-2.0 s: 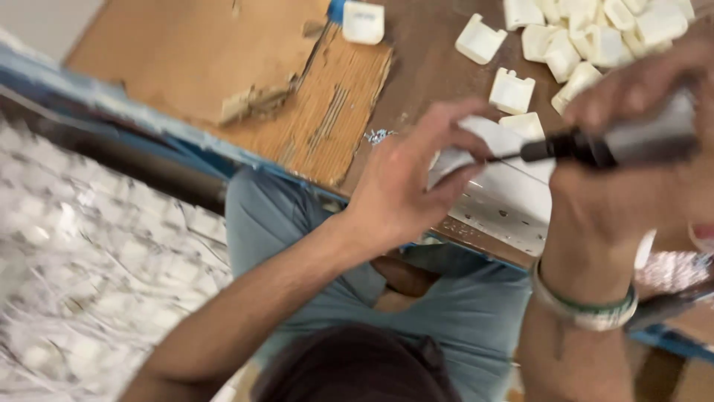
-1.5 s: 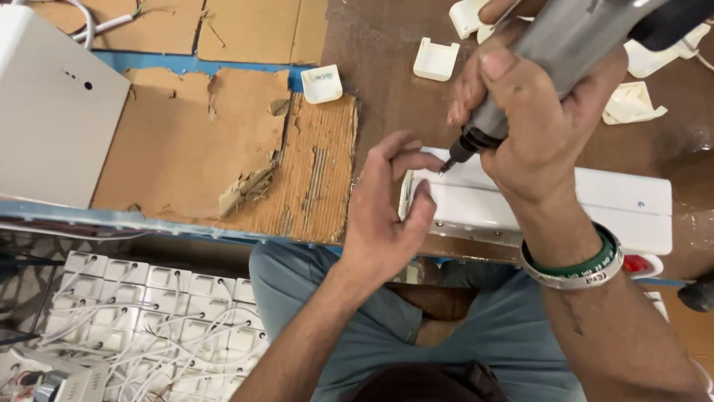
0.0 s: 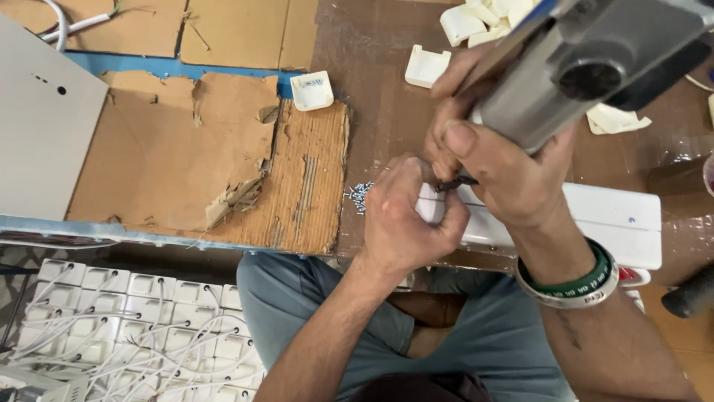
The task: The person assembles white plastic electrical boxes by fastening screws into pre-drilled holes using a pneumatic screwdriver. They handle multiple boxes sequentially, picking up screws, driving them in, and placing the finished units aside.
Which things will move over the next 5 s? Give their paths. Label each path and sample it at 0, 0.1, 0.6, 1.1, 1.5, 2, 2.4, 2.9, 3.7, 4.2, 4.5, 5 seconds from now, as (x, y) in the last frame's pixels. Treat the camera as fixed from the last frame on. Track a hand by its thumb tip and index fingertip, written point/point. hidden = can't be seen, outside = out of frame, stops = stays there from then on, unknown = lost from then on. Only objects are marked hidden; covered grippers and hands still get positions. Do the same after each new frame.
white electrical box with cable: (541, 223) (545, 223) (545, 221) (536, 224) (511, 226) (508, 227) (509, 246) (480, 299) (464, 160) (449, 159) (459, 155) (449, 148)
silver pneumatic screwdriver: (558, 78) (560, 78) (555, 83) (538, 79) outside (609, 185) (607, 209) stops
left hand: (450, 192)/(436, 183) (452, 191)/(436, 182) (456, 190)/(430, 171) (456, 190)/(432, 166) (431, 200)/(412, 170) (416, 207)/(402, 170) (415, 224)/(396, 181) (411, 333)/(383, 279) (369, 65)/(407, 67) (329, 116)/(351, 110) (320, 239)/(330, 232) (382, 268)/(382, 267)
right hand: (451, 126)/(451, 83) (453, 130)/(453, 89) (449, 129)/(459, 91) (450, 107)/(459, 85) (688, 109)/outside (586, 194)/(613, 177) (593, 218)/(612, 201) (586, 293)/(547, 299) (461, 237)/(538, 211) (453, 249)/(521, 208) (452, 255)/(519, 215) (531, 240)/(494, 254)

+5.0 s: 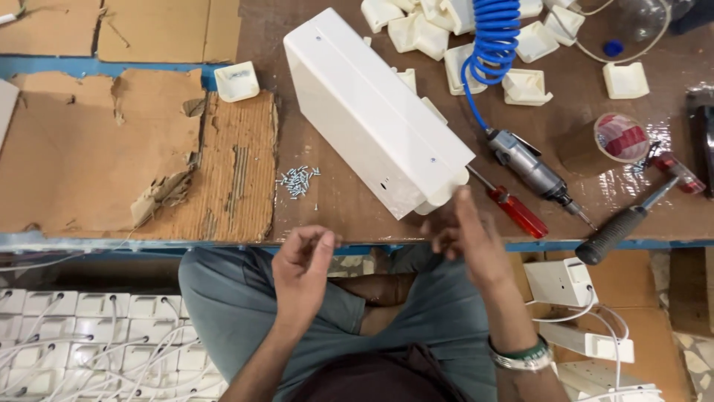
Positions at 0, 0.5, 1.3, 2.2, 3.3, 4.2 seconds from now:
white electrical box with cable: (376, 114) (376, 114) (373, 106) outside (523, 283) (535, 259)
left hand: (329, 238)/(330, 237) (340, 251)/(341, 249) (349, 243)/(357, 234) (690, 367)/(690, 292) (361, 260)/(365, 248) (373, 276)/(373, 264)
right hand: (461, 193)/(437, 215) (457, 181)/(428, 204) (391, 183)/(435, 145) outside (601, 311)/(585, 307) (605, 275)/(592, 273)

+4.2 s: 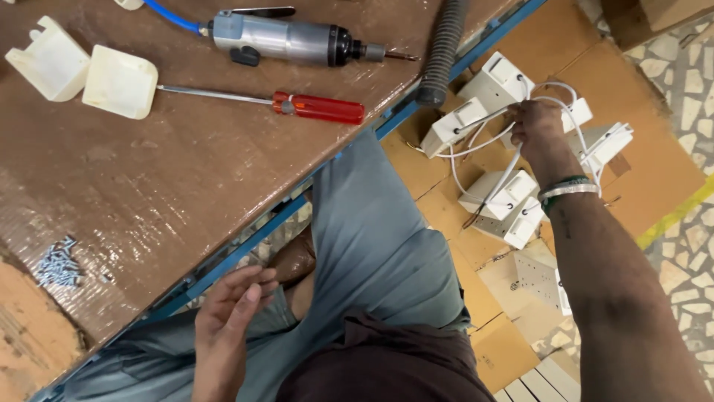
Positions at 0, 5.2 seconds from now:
right hand: (527, 102)/(514, 108) (218, 367)/(232, 366)

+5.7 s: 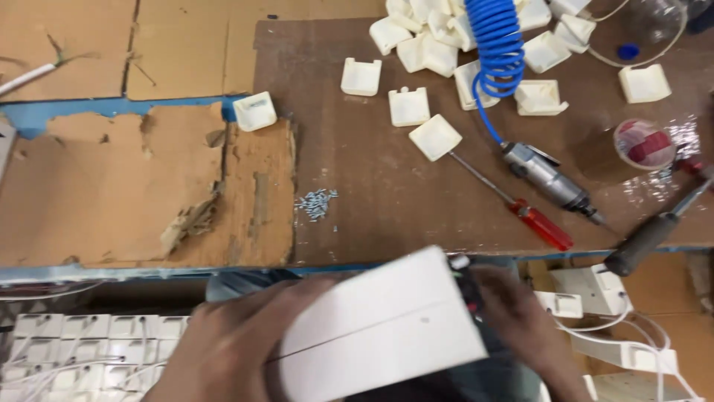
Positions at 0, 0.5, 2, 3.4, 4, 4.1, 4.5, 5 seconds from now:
white electrical box with cable: (374, 329) (439, 204) (443, 178) (437, 174) (433, 179) stops
silver pneumatic screwdriver: (547, 178) (547, 178) (547, 178) hidden hidden hidden (546, 315) (592, 276)
left hand: (296, 333)/(307, 267) (437, 240)/(466, 170) (344, 143)/(358, 149) (262, 234)/(256, 215) (214, 258)/(228, 251) (251, 250)/(254, 243) (320, 236)/(319, 233) (331, 197)/(328, 193)
right hand: (480, 303)/(471, 287) (533, 217)/(523, 208) (579, 142)/(524, 147) (528, 170)/(533, 160) (493, 163)/(486, 146) (493, 171)/(479, 158) (536, 240)/(505, 247) (611, 273)/(608, 284)

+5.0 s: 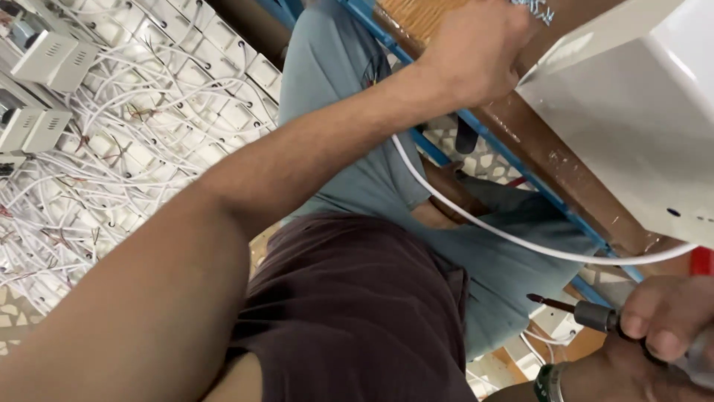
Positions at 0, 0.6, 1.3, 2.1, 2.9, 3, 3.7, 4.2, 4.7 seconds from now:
silver pneumatic screwdriver: (686, 348) (696, 275) outside outside outside outside outside outside outside
red-headed mallet with black grip: outside outside outside outside outside outside outside outside (599, 283)
small silver screw: hidden (486, 206) (490, 208) (699, 128) hidden hidden (605, 236) (648, 234) (645, 231)
left hand: (506, 60)/(507, 52) (468, 194)/(483, 191) (480, 210)/(491, 205) (656, 142)/outside (635, 299)/(635, 243) (646, 309)/(634, 248) outside outside outside
right hand: outside/(698, 365) (679, 289)/(707, 276) outside outside outside outside outside (689, 341)/(699, 359) (586, 273)/(558, 282)

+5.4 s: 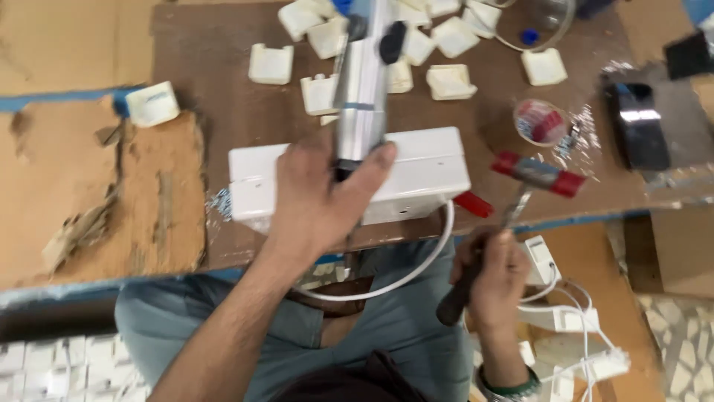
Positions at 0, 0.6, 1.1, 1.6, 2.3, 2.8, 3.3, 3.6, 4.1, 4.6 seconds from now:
silver pneumatic screwdriver: (363, 89) (339, 94) (333, 133) (328, 130) (329, 112) (362, 99) (362, 102) (365, 103) (359, 101) (432, 147)
red-headed mallet with black grip: (500, 232) (524, 145) (161, 144) (131, 142) (91, 53) (527, 200) (492, 224) (487, 226) (507, 194) (478, 163)
small silver screw: (344, 274) (337, 277) hidden hidden hidden hidden (344, 285) (345, 287) (342, 286) (355, 333)
left hand: (386, 154)/(371, 164) (370, 181)/(341, 176) (349, 170)/(346, 163) (346, 166)/(337, 167) (359, 164)/(342, 156) (385, 168)/(366, 166) (386, 166)/(365, 172) (387, 170)/(365, 175) (382, 167)/(362, 177) (438, 237)/(421, 202)
right hand: (506, 230)/(478, 241) (527, 188)/(503, 161) (192, 141)/(181, 121) (195, 127)/(174, 125) (159, 87)/(147, 49) (524, 205)/(525, 194) (486, 222)/(489, 203) (479, 223)/(482, 201) (491, 176)/(498, 160) (501, 206)/(493, 166)

